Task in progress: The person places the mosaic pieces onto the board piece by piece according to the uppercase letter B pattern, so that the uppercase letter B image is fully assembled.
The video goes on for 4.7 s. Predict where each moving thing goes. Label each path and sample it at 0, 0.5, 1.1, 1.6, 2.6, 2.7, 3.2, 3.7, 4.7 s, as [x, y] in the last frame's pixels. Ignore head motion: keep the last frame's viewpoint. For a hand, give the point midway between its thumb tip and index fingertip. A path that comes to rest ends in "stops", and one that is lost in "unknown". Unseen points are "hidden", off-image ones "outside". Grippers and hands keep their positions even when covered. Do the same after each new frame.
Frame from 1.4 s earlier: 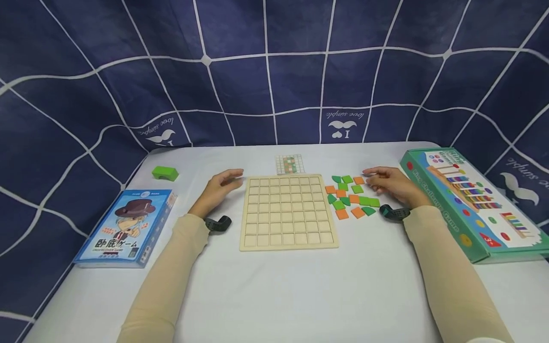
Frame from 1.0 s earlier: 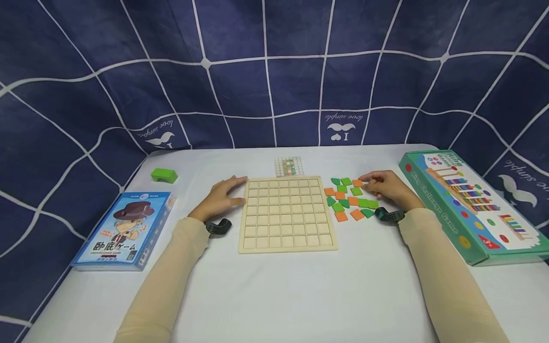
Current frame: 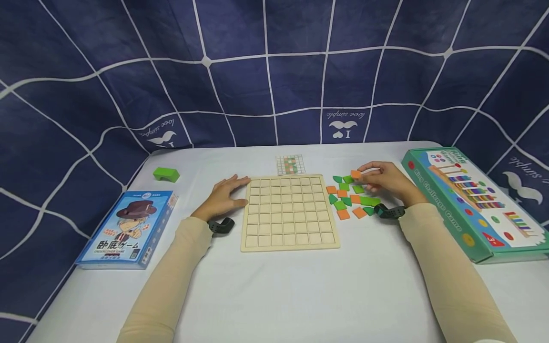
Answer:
orange square tile: [356, 174] [339, 173] [315, 174] [297, 177] [275, 187] stops
right hand: [358, 175] [340, 174] [316, 176] [296, 178] [275, 189] [275, 190] [275, 190] [286, 176] [354, 156]

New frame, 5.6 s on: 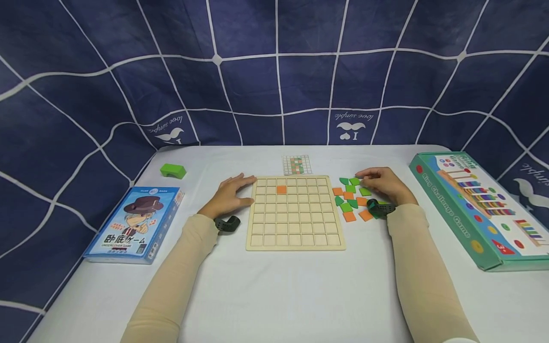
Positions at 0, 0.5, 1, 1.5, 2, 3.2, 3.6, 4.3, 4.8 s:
light green square tile: [354, 181] [355, 181] [353, 176] [343, 170] [330, 166] [298, 171] [294, 183] [292, 189] [292, 189]
right hand: [358, 180] [358, 182] [356, 178] [345, 171] [331, 168] [297, 172] [294, 183] stops

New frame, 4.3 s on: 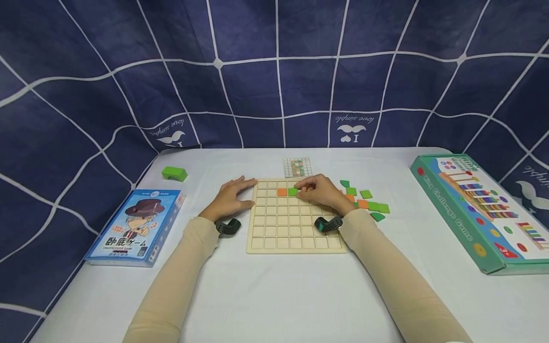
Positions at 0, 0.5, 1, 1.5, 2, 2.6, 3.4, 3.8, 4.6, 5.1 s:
dark green quarter-circle tile: [345, 183] [345, 183] [345, 183] [345, 183] [345, 183] [345, 184] [347, 180] [348, 177] [328, 179] [310, 185]
right hand: [293, 192] [294, 189] [304, 181] [332, 170] [350, 171] [346, 184] [348, 180] [346, 176] [326, 175] [308, 184]

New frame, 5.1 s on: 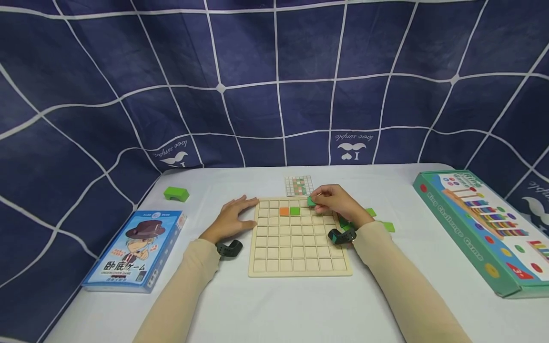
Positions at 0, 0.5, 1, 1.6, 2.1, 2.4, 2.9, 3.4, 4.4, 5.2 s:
dark green quarter-circle tile: [311, 202] [305, 210] stops
light green square tile: [355, 209] [355, 209] [355, 209] [355, 209] [355, 209] [355, 209] [355, 209] [356, 210] [357, 203] [336, 200]
right hand: [310, 200] [301, 209] [301, 212] [304, 207] [335, 198] [352, 200] [358, 210] [360, 215] [361, 206] [339, 203]

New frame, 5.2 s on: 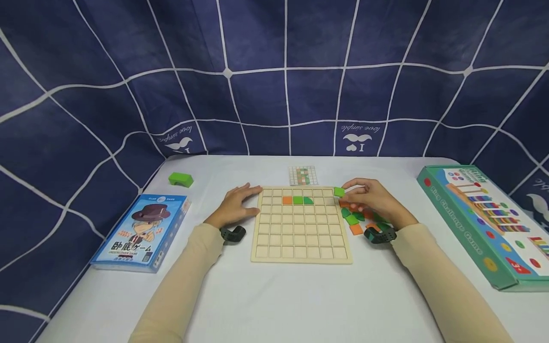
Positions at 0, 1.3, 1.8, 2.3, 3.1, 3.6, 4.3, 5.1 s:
light green square tile: [339, 191] [292, 198] [288, 204] stops
right hand: [341, 195] [293, 201] [289, 207] [288, 210] [292, 205] [316, 197] [348, 191] [346, 200]

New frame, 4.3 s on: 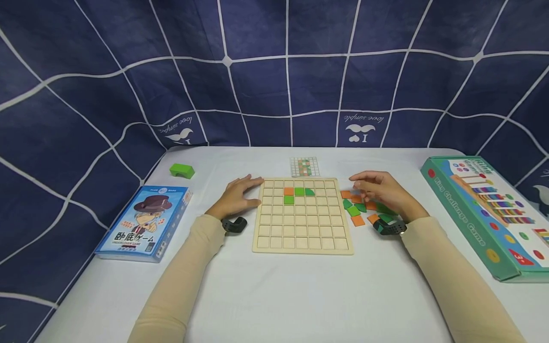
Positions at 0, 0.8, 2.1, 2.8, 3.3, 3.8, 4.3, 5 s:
orange square tile: [346, 194] [346, 195] [344, 186] [325, 187] [313, 187] [312, 196] [311, 200] [310, 200]
right hand: [350, 183] [348, 192] [346, 188] [326, 187] [314, 189] [314, 197] stops

